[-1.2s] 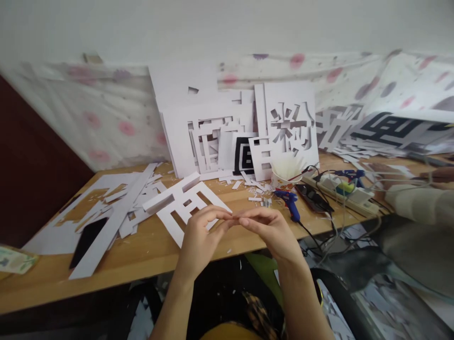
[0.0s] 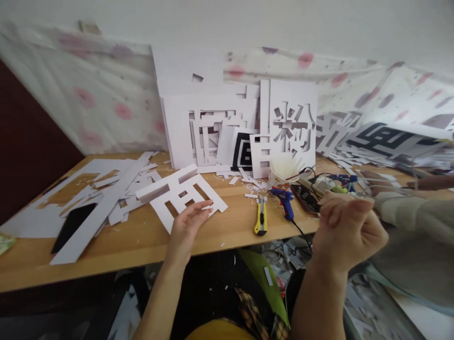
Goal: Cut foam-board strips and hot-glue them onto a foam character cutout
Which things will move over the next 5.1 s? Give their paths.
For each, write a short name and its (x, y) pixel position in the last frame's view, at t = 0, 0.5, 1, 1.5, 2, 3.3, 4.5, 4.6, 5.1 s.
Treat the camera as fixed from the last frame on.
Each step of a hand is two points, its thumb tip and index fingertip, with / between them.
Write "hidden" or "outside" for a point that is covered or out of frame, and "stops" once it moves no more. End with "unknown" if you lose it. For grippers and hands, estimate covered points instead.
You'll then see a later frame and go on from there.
left hand: (209, 209)/(209, 204) (260, 218)/(270, 221) (183, 184)/(202, 182) (231, 208)/(226, 227) (183, 186)/(195, 194) (157, 225)/(158, 215) (197, 203)/(194, 197) (199, 201)/(195, 194) (200, 199)/(196, 197)
right hand: (371, 201)/(334, 226) (310, 189)/(314, 195) (190, 219)/(185, 223) (246, 195)/(244, 192) (204, 221)/(205, 229) (261, 180)/(259, 181) (241, 189)/(244, 202) (236, 192)/(237, 203) (207, 209)/(203, 206)

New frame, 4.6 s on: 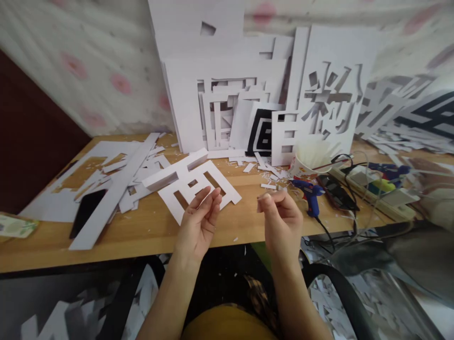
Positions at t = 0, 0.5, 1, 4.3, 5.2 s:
white foam character cutout: (196, 187) (196, 187) (196, 187) (197, 199) (213, 217)
left hand: (211, 198)/(207, 190) (214, 199)/(209, 196) (221, 206)/(216, 197) (182, 202)/(181, 200) (186, 219)/(185, 216)
right hand: (261, 196)/(261, 207) (221, 211)/(217, 209) (244, 199)/(243, 203) (279, 186)/(272, 184) (256, 182)/(260, 184)

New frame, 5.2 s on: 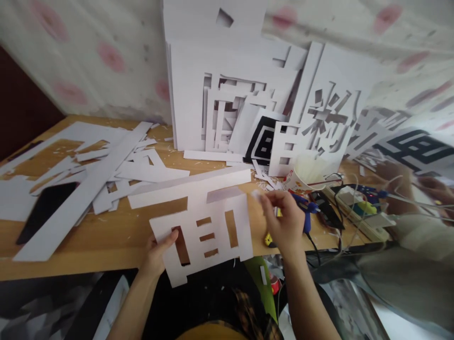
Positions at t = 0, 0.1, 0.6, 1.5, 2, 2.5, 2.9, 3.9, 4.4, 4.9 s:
white foam character cutout: (206, 228) (205, 229) (203, 229) (205, 230) (206, 231) (207, 233) (193, 224) (197, 224) stops
small white foam scrap: (256, 195) (232, 204) (208, 200) (218, 199) (235, 192) (253, 193) (281, 193) hidden hidden hidden
left hand: (176, 231)/(174, 225) (176, 231)/(174, 226) (175, 233)/(174, 230) (176, 233)/(176, 230) (177, 233)/(177, 230) (179, 234)/(177, 231) (164, 227)/(163, 223) (166, 229)/(165, 225) stops
right hand: (260, 197)/(262, 199) (242, 206)/(245, 208) (215, 198)/(229, 206) (225, 198)/(237, 203) (239, 197)/(248, 196) (252, 198)/(264, 201) (277, 195)/(290, 201) (221, 192)/(229, 187) (211, 198)/(225, 201) (228, 189)/(227, 205)

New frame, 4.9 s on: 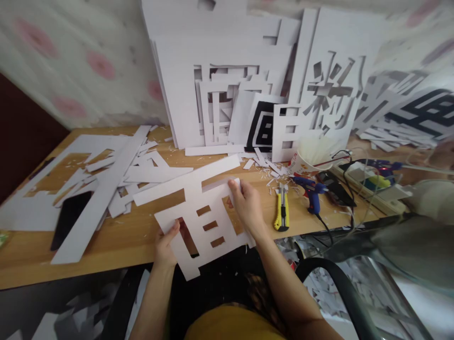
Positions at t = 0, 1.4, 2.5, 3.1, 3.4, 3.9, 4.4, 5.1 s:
right hand: (231, 179)/(232, 195) (239, 192)/(247, 190) (252, 176)/(259, 177) (225, 187)/(225, 191) (230, 187)/(229, 191) (221, 186)/(221, 189) stops

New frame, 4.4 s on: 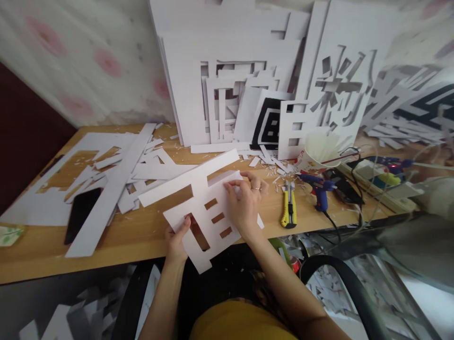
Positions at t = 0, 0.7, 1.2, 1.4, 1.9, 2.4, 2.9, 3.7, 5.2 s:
white foam character cutout: (214, 211) (214, 211) (215, 214) (216, 215) (216, 214) (217, 216) (213, 212) (219, 218) (220, 218)
yellow utility knife: (289, 206) (289, 206) (289, 206) (289, 206) (289, 206) (289, 206) (289, 206) (272, 197) (267, 200)
left hand: (189, 218)/(187, 214) (189, 217)/(188, 214) (189, 219)/(188, 215) (190, 220)/(188, 216) (191, 219)/(189, 215) (191, 220)/(190, 217) (190, 217)/(188, 213) (197, 217)/(193, 214) (200, 216)/(195, 214)
right hand: (230, 182)/(230, 185) (230, 184)/(228, 187) (237, 181)/(238, 174) (248, 177)/(243, 176) (236, 191)/(235, 191) (236, 192)/(235, 189) (265, 190)/(273, 187) (275, 204)/(274, 196) (272, 208)/(268, 200)

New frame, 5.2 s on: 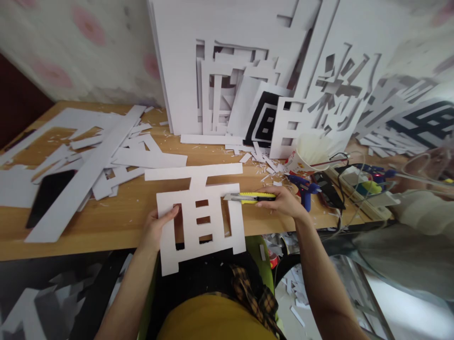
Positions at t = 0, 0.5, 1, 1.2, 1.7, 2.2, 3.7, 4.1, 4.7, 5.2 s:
white foam character cutout: (202, 212) (202, 211) (197, 202) (196, 205) (194, 205) (194, 205) (190, 198) (205, 202) stops
yellow utility knife: (251, 197) (253, 201) (252, 197) (252, 197) (265, 196) (271, 189) (267, 188) stops
left hand: (179, 208)/(175, 205) (179, 207)/(177, 205) (177, 194)/(175, 191) (177, 192)/(172, 190) (233, 197)/(236, 172) (146, 153)/(160, 163) (174, 223)/(170, 216) (240, 245)/(233, 223) (253, 218)/(250, 221) (234, 210)/(228, 215)
right hand: (255, 205)/(252, 197) (259, 210)/(253, 202) (257, 206)/(253, 201) (256, 206)/(253, 200) (272, 206)/(266, 201) (270, 198)/(268, 193) (250, 209)/(246, 205) (298, 201)/(278, 202) (340, 210)/(296, 200) (314, 207)/(311, 201)

